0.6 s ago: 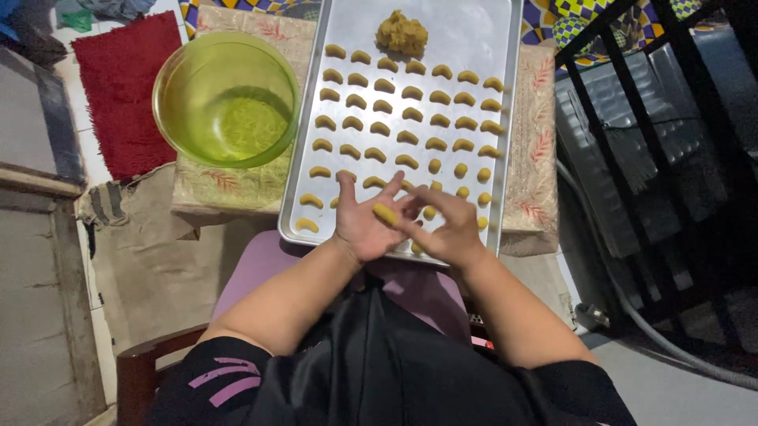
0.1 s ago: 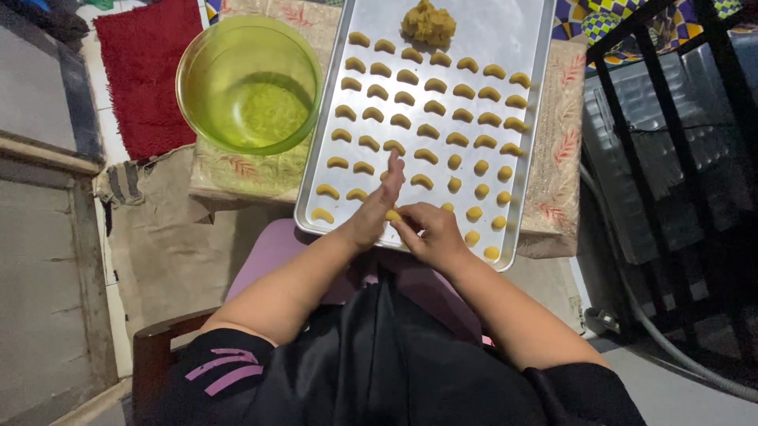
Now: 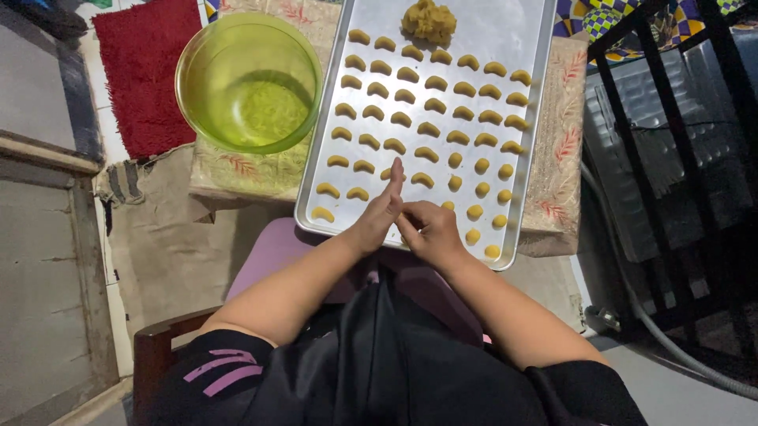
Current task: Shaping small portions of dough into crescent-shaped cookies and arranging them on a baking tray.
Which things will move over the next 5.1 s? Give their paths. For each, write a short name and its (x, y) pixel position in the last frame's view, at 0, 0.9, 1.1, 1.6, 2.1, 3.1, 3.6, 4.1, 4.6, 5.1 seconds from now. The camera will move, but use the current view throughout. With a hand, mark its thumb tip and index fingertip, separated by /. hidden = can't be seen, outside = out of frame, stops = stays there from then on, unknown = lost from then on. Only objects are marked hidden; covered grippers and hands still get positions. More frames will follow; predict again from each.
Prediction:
small yellow dough piece: (389, 215) (354, 216) stops
small yellow dough ball: hidden (377, 228) (376, 229) (391, 227) (409, 224) hidden hidden hidden hidden hidden
left hand: (395, 189)/(398, 159) (352, 217)/(357, 207) (352, 222)/(358, 212) (351, 218)/(358, 205) (383, 166)/(435, 187) (395, 154)/(462, 181) (394, 145)/(478, 179) (379, 151)/(462, 173) (373, 147)/(468, 182) (362, 138)/(441, 163)
right hand: (396, 215)/(395, 210) (391, 233)/(383, 216) (387, 239)/(372, 227) (395, 228)/(394, 218) (408, 222)/(416, 165) (418, 217)/(446, 160) (395, 209)/(427, 147) (379, 265)/(404, 180) (424, 209)/(438, 146) (354, 259)/(373, 164)

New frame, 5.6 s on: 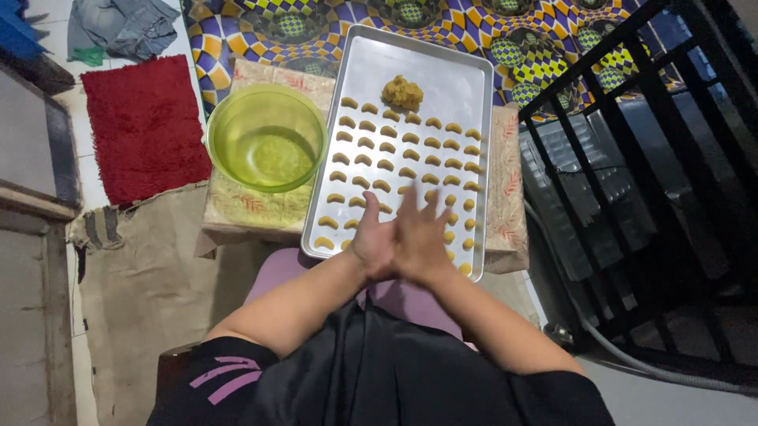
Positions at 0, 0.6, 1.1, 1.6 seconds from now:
right hand: (380, 254)/(406, 192) (371, 265)/(400, 196) (378, 282)/(396, 202) (409, 234)/(428, 172)

